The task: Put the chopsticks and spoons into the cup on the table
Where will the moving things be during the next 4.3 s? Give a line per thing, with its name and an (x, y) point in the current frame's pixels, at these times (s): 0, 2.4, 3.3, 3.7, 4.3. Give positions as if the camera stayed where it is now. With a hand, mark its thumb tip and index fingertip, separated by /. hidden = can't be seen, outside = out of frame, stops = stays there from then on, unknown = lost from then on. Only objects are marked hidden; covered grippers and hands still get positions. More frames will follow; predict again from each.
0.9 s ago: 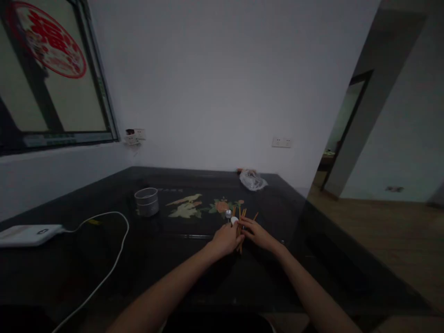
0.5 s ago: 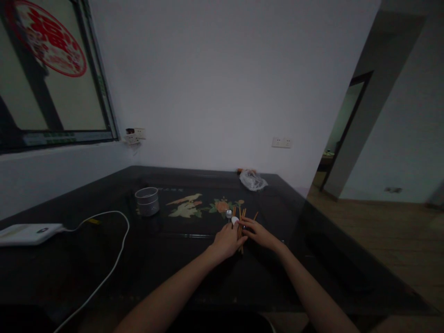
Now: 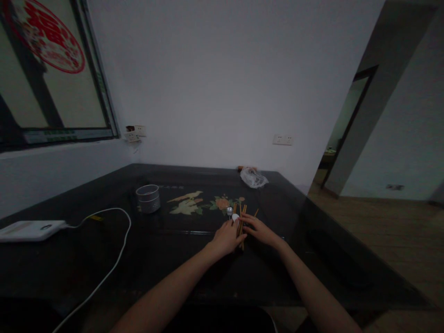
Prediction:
clear plastic cup: (148, 198) (167, 196) (217, 204) (218, 208) (219, 211)
left hand: (246, 235)/(241, 221) (158, 199)/(161, 195) (217, 216)/(211, 202) (217, 219)/(212, 205) (218, 222)/(213, 208)
right hand: (243, 228)/(238, 219) (166, 212)/(171, 196) (225, 216)/(222, 203) (228, 217)/(225, 206) (232, 220)/(226, 210)

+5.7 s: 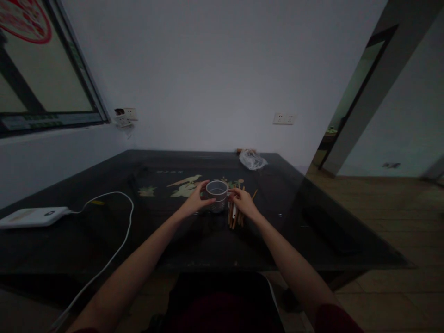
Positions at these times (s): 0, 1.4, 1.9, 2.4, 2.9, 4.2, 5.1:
left hand: (216, 200)/(211, 182) (231, 227)/(239, 227) (233, 226)/(240, 226) (234, 227)/(238, 226) (233, 226)/(237, 224) (234, 226)/(238, 225) (230, 219)/(235, 209)
right hand: (233, 198)/(226, 192) (251, 197)/(253, 196) (251, 198)/(252, 195) (252, 197)/(251, 195) (248, 194)/(245, 193) (244, 195)/(245, 191) (240, 188)/(239, 184)

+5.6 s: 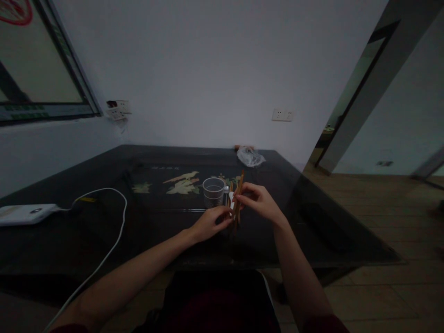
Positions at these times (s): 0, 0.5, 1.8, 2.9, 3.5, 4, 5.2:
wooden chopsticks bundle: (239, 199) (238, 199) (248, 167) (214, 172) stops
left hand: (231, 220)/(234, 214) (232, 223)/(234, 221) (209, 192)/(201, 175) (217, 204)/(212, 187) (217, 204)/(212, 187) (217, 204)/(212, 188) (215, 201)/(209, 184)
right hand: (236, 197)/(234, 197) (233, 201)/(232, 200) (247, 162)/(246, 162) (211, 170)/(214, 172) (210, 169)/(214, 172) (212, 171)/(213, 171) (248, 188)/(246, 193)

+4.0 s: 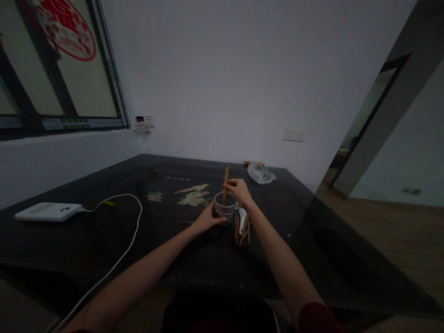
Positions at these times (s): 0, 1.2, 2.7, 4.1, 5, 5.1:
wooden chopsticks bundle: (225, 189) (235, 188) stops
wooden chopsticks bundle: (247, 227) (247, 227) (249, 219) (251, 216) (264, 207) (264, 207)
left hand: (226, 220)/(222, 202) (225, 217)/(219, 198) (254, 223)/(251, 215) (250, 222)/(246, 220) (261, 207)/(260, 203) (260, 204)/(261, 198)
right hand: (223, 185)/(224, 186) (258, 206)/(255, 211) (257, 207)/(258, 215) (259, 208)/(258, 215) (263, 202)/(263, 208) (263, 204)/(262, 208)

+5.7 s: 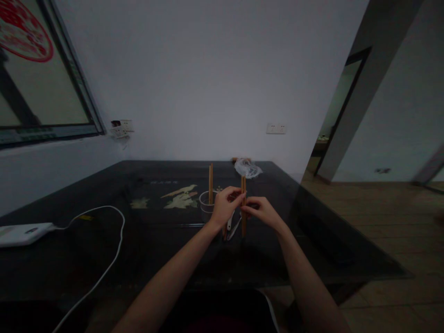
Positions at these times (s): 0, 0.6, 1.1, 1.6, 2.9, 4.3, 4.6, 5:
wooden chopsticks bundle: (243, 205) (244, 205) (236, 196) (197, 169) (207, 183) stops
left hand: (245, 194)/(245, 193) (247, 198)/(246, 198) (236, 187)/(235, 187) (196, 157)/(195, 158) (208, 176)/(209, 177) (212, 182)/(208, 184) (211, 182)/(208, 184) (208, 181)/(206, 178)
right hand: (241, 208)/(244, 212) (241, 209)/(242, 212) (250, 195)/(246, 202) (227, 203)/(228, 194) (208, 213)/(214, 193) stops

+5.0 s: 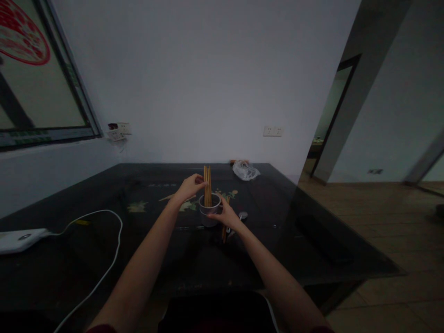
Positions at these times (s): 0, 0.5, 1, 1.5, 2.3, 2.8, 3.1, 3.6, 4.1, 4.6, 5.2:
wooden chopsticks bundle: (224, 233) (224, 233) (224, 233) (224, 233) (224, 233) (222, 217) (221, 217) (221, 213) (218, 215) (219, 217) (220, 209)
white ceramic spoon: (228, 229) (228, 229) (228, 229) (228, 229) (227, 212) (233, 214) stops
left hand: (207, 183)/(204, 181) (198, 189)/(199, 188) (197, 190)/(199, 193) (221, 216)/(223, 218) (230, 236)/(228, 235) (227, 233)/(226, 232) (227, 233)/(225, 229) stops
right hand: (207, 217)/(213, 195) (210, 216)/(216, 195) (219, 200)/(220, 195) (229, 197)/(229, 196) (227, 212)/(229, 207) (231, 210)/(234, 205) (233, 209)/(236, 204) (230, 197)/(231, 198) (224, 199)/(231, 195) (227, 199)/(230, 197) (227, 190)/(230, 192)

